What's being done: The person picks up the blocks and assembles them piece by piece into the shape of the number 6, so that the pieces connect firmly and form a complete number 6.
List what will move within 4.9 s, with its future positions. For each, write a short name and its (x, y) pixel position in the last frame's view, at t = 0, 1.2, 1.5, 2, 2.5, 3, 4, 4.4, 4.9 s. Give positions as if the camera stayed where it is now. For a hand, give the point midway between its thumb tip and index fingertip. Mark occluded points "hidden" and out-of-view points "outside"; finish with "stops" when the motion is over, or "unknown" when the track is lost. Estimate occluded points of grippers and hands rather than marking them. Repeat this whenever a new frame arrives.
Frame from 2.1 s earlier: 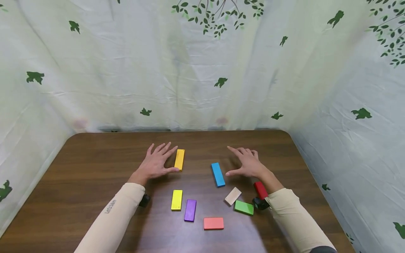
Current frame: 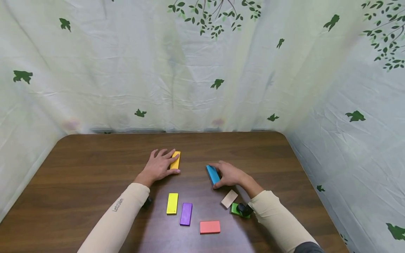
blue block: (213, 176) (212, 169) (210, 166) (205, 160) (201, 154) (197, 150) (186, 145) stops
right hand: (205, 175) (207, 169) (207, 167) (206, 161) (201, 153) (197, 148) (185, 143) (183, 142) (181, 142)

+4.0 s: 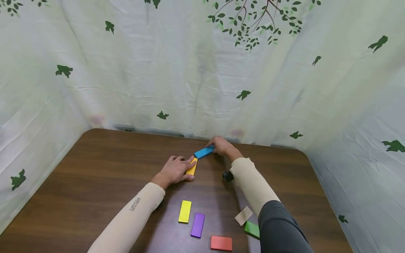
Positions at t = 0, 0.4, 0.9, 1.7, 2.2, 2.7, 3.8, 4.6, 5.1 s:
right hand: (204, 149) (202, 148) (200, 147) (199, 146) (207, 149) (216, 158) (251, 187) (263, 203) (266, 207)

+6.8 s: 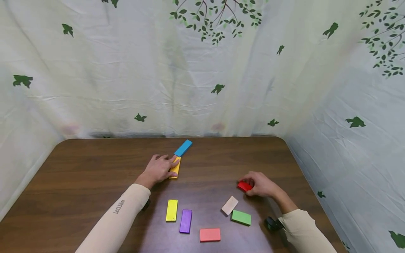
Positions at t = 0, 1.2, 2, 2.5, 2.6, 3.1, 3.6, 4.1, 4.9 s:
dark red block: (246, 187) (222, 181) (207, 179) (200, 179) (200, 180) (193, 181) (188, 183) (184, 184) (181, 184)
right hand: (237, 187) (212, 181) (198, 180) (192, 180) (191, 179) (185, 181) (180, 183) (177, 184) (175, 184)

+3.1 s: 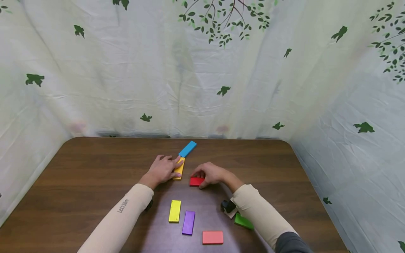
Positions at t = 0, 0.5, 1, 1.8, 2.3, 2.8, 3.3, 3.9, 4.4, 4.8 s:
dark red block: (197, 182) (192, 184) (188, 185) (185, 184) stops
right hand: (189, 182) (184, 184) (181, 185) stops

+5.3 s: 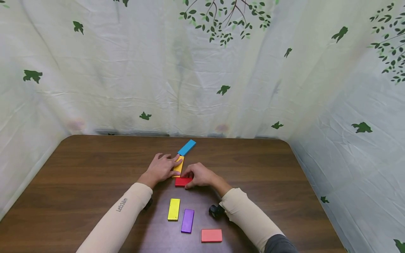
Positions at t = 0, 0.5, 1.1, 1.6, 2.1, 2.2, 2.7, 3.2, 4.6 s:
beige wooden block: hidden hidden (232, 207) (232, 207) (232, 206) (232, 207) (231, 204) (227, 198) (209, 185)
right hand: (177, 183) (187, 180) (211, 192) (224, 203) (225, 205) (225, 206) (225, 204) (221, 198) (204, 185)

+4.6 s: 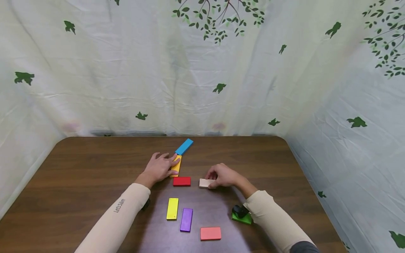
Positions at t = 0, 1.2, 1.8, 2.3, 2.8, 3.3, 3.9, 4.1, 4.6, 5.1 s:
beige wooden block: (207, 183) (199, 181) stops
right hand: (202, 184) (193, 181) (192, 181) (192, 181) (192, 181) (193, 181) (205, 181) (211, 186) (227, 204) (234, 215)

